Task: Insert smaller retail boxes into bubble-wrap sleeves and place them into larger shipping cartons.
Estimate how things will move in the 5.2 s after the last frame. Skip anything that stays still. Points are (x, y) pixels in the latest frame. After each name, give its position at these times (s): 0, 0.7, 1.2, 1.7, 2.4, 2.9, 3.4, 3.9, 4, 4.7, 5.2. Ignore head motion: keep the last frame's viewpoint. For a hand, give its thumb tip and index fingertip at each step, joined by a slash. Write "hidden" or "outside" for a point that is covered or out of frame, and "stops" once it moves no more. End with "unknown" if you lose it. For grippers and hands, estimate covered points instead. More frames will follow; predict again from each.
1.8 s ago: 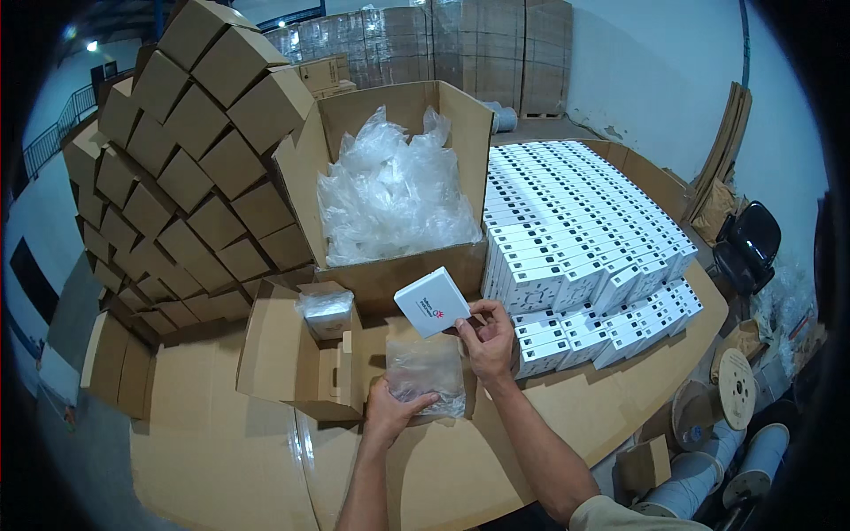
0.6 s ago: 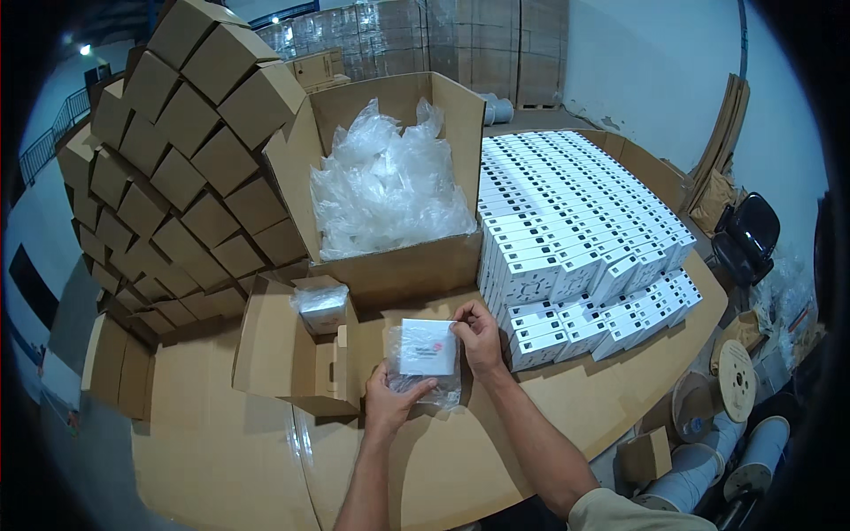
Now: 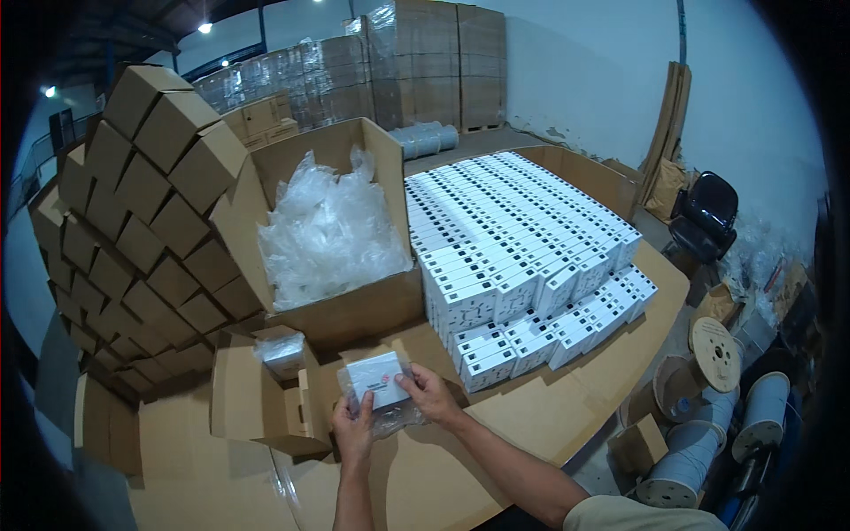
small white retail box: (377, 380) (383, 399) (379, 392) (385, 397) (380, 397) (388, 394) (387, 393) (380, 398) (381, 396) (366, 365) (286, 347)
clear bubble-wrap sleeve: (380, 394) (382, 397) (379, 391) (384, 396) (379, 396) (387, 394) (388, 394) (381, 398) (381, 396) (365, 366) (284, 347)
left hand: (369, 394)/(367, 392) (345, 388)/(357, 384) (372, 394)/(361, 383) (370, 396)/(369, 393) (363, 386)/(355, 396) (374, 399)/(365, 385) (383, 402)/(373, 384) (385, 400)/(373, 389) (387, 399)/(376, 391) (395, 423)/(360, 400) (420, 469)/(385, 438)
right hand: (394, 380)/(392, 376) (397, 365)/(384, 365) (395, 389)/(385, 372) (400, 386)/(397, 384) (406, 391)/(391, 384) (402, 389)/(391, 379) (401, 390)/(392, 380) (399, 392)/(393, 380) (400, 392)/(393, 378) (391, 365)/(387, 352) (311, 340)/(306, 331)

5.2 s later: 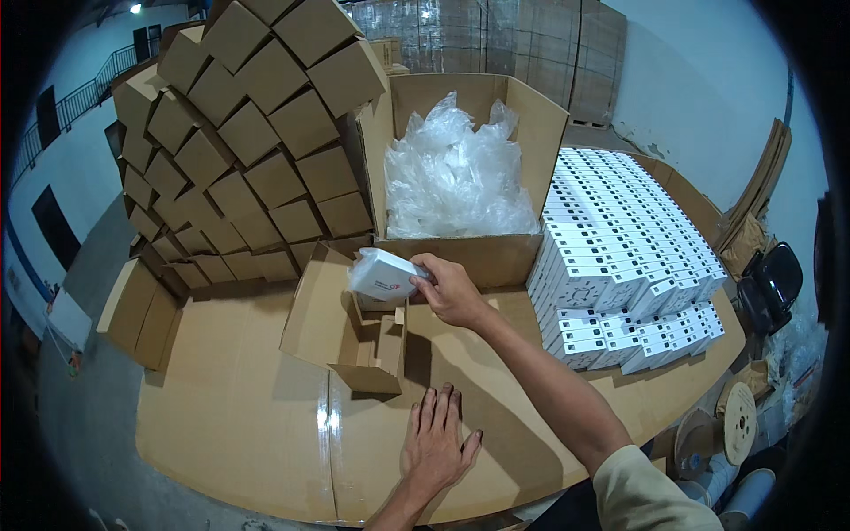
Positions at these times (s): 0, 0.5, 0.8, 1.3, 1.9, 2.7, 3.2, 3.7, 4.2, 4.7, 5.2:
small white retail box: (389, 275) (374, 290) (371, 291) (383, 287) stops
clear bubble-wrap sleeve: (385, 275) (371, 288) (368, 288) (384, 283) stops
small white retail box: (652, 295) (652, 295) (652, 295) (652, 295) (652, 295) (656, 313) (546, 314) (461, 319) (473, 318) (473, 321) (480, 318)
left hand: (477, 434)/(454, 395) (479, 432)/(452, 393) (477, 433)/(451, 393) (465, 379)/(450, 344) (454, 370)/(450, 334) (452, 366)/(449, 333) (469, 347)/(467, 330) (430, 321)/(440, 318) (458, 334)/(447, 306) (455, 339)/(447, 311) (464, 291)/(461, 268)
right hand: (415, 275)/(411, 265) (396, 294)/(391, 285) (390, 293)/(391, 290) (452, 311)/(453, 279) (657, 308)/(658, 281) (660, 316)/(658, 299) (555, 327)/(551, 302) (469, 337)/(473, 307) (486, 329)/(497, 307) (489, 338)/(493, 316) (508, 340)/(504, 311)

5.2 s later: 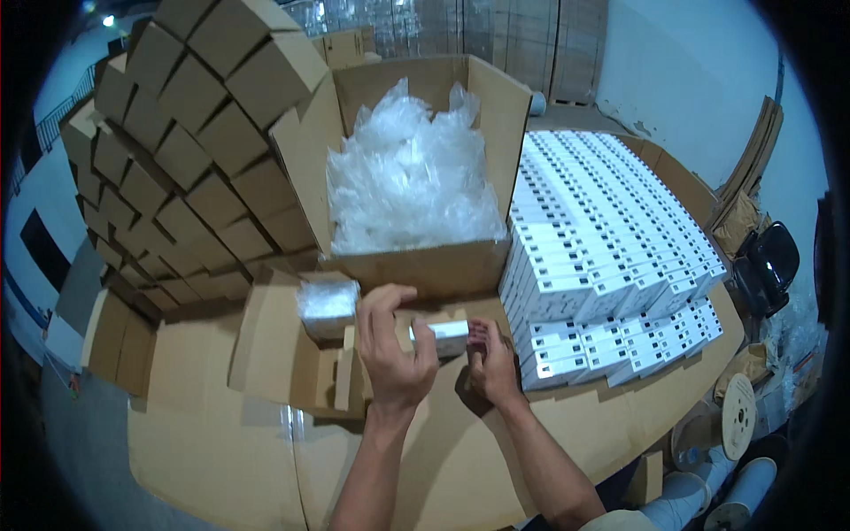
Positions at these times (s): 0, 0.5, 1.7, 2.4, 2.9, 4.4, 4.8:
clear bubble-wrap sleeve: hidden (389, 111) (426, 213) (439, 394) (445, 399) (432, 384) (428, 387)
left hand: (414, 318)/(408, 292) (379, 92)/(372, 91) (390, 217)/(391, 212) (428, 385)/(421, 379) (416, 375)/(420, 375) (389, 367)/(399, 370) (387, 370)/(404, 370)
right hand: (480, 353)/(474, 323) (477, 356)/(475, 331) (475, 356)/(474, 337) (456, 376)/(459, 378) (458, 373)/(461, 372) (474, 377)/(475, 362) (477, 387)/(460, 364)

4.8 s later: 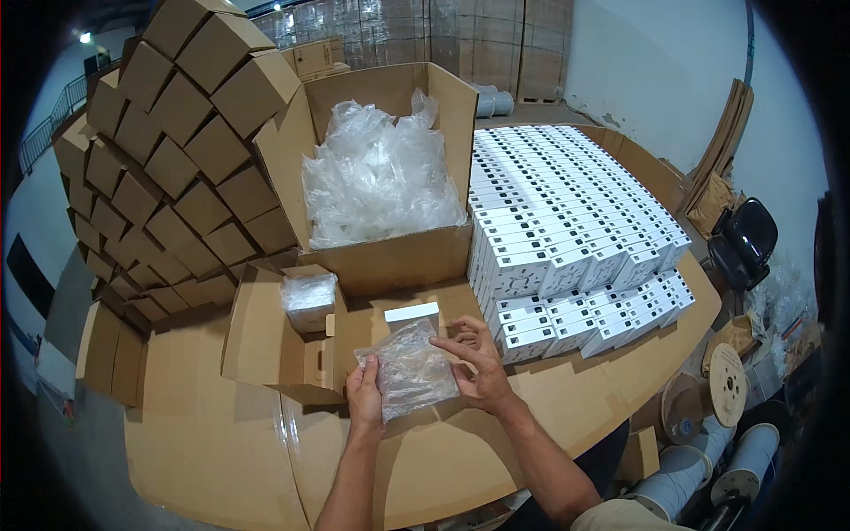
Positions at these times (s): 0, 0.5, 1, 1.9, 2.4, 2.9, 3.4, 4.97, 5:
clear bubble-wrap sleeve: (409, 369) (425, 365) (425, 377) (423, 381) (425, 384) (421, 377) (423, 374) (410, 373) (410, 373)
left hand: (369, 355)/(385, 354) (384, 363)/(388, 351) (407, 363)/(402, 360) (380, 353)/(388, 355) (386, 357)/(395, 358) (417, 372)/(401, 356) (420, 372)/(404, 356) (432, 386)/(411, 366) (432, 387)/(411, 366)
right hand: (454, 363)/(435, 339) (455, 351)/(453, 356) (444, 351)/(437, 351) (440, 352)/(437, 356) (448, 345)/(437, 344) (448, 345)/(443, 353) (440, 342)/(433, 328) (418, 362)/(417, 358) (417, 363)/(417, 358)

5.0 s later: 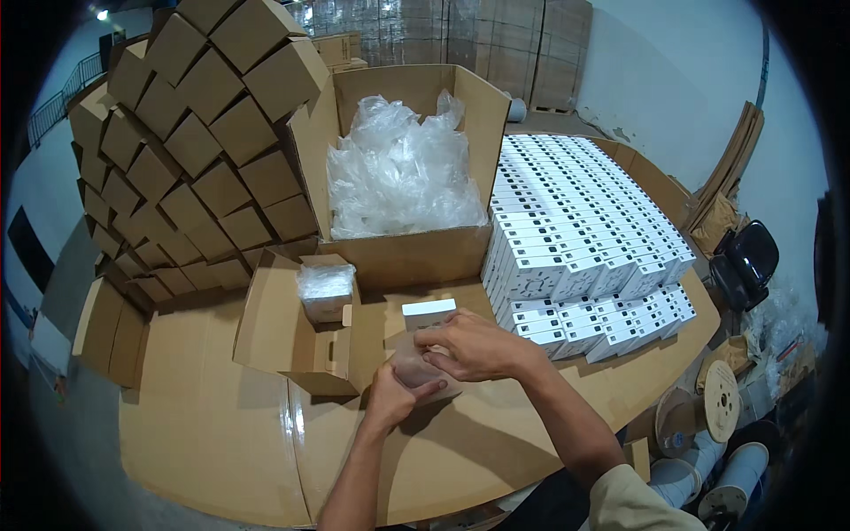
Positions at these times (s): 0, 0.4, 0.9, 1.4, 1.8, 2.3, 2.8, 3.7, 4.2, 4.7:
small white retail box: (429, 316) (429, 316) (429, 316) (429, 316) (430, 316) (432, 311) (441, 288) (432, 332) (423, 331) (425, 351)
clear bubble-wrap sleeve: (422, 368) (429, 375) (428, 365) (423, 363) (422, 359) (421, 362) (423, 364) (427, 361) (419, 355) (422, 349)
left hand: (443, 383)/(422, 362) (448, 390)/(431, 366) (441, 383)/(423, 365) (427, 384)/(412, 364) (430, 383)/(414, 361) (430, 384)/(416, 366) (430, 386)/(414, 365) (433, 376)/(419, 357) (404, 346)/(406, 343) (407, 344)/(407, 338)
right hand: (432, 358)/(432, 354) (431, 362)/(431, 360) (425, 347)/(427, 340) (475, 313)/(463, 300) (448, 322)/(448, 297) (448, 321)/(454, 298) (464, 309)/(479, 298) (461, 316)/(463, 311) (437, 334)/(436, 325) (444, 325)/(433, 325)

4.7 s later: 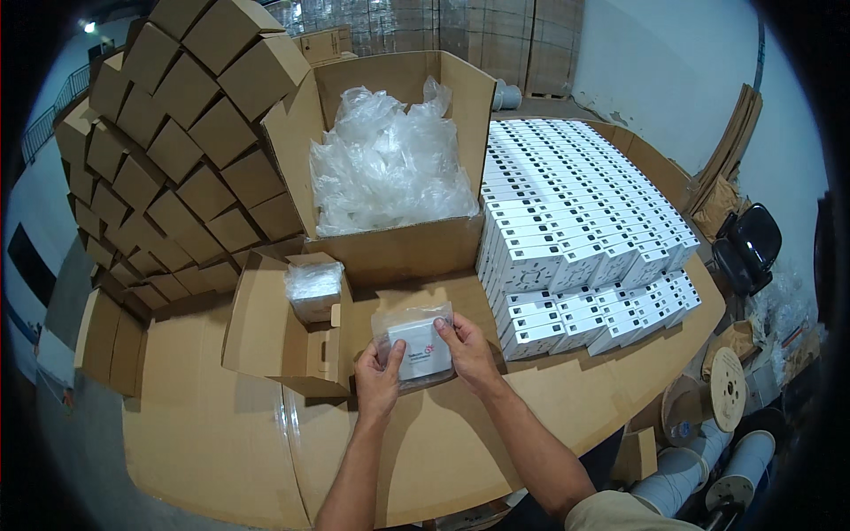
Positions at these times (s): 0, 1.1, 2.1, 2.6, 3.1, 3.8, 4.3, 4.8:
clear bubble-wrap sleeve: (416, 346) (420, 339) stops
left hand: (400, 342)/(401, 335) (410, 342)/(406, 330) (397, 325)/(388, 340) (399, 325)/(389, 334) (434, 354)/(440, 339) (425, 348)/(417, 327) (428, 341)/(417, 329) (432, 354)/(414, 335)
right hand: (438, 321)/(427, 321) (437, 345)/(427, 323) (439, 320)/(442, 312) (440, 337)/(431, 326) (440, 335)/(432, 325) (441, 334)/(436, 327) (450, 331)/(440, 312) (451, 339)/(441, 320)

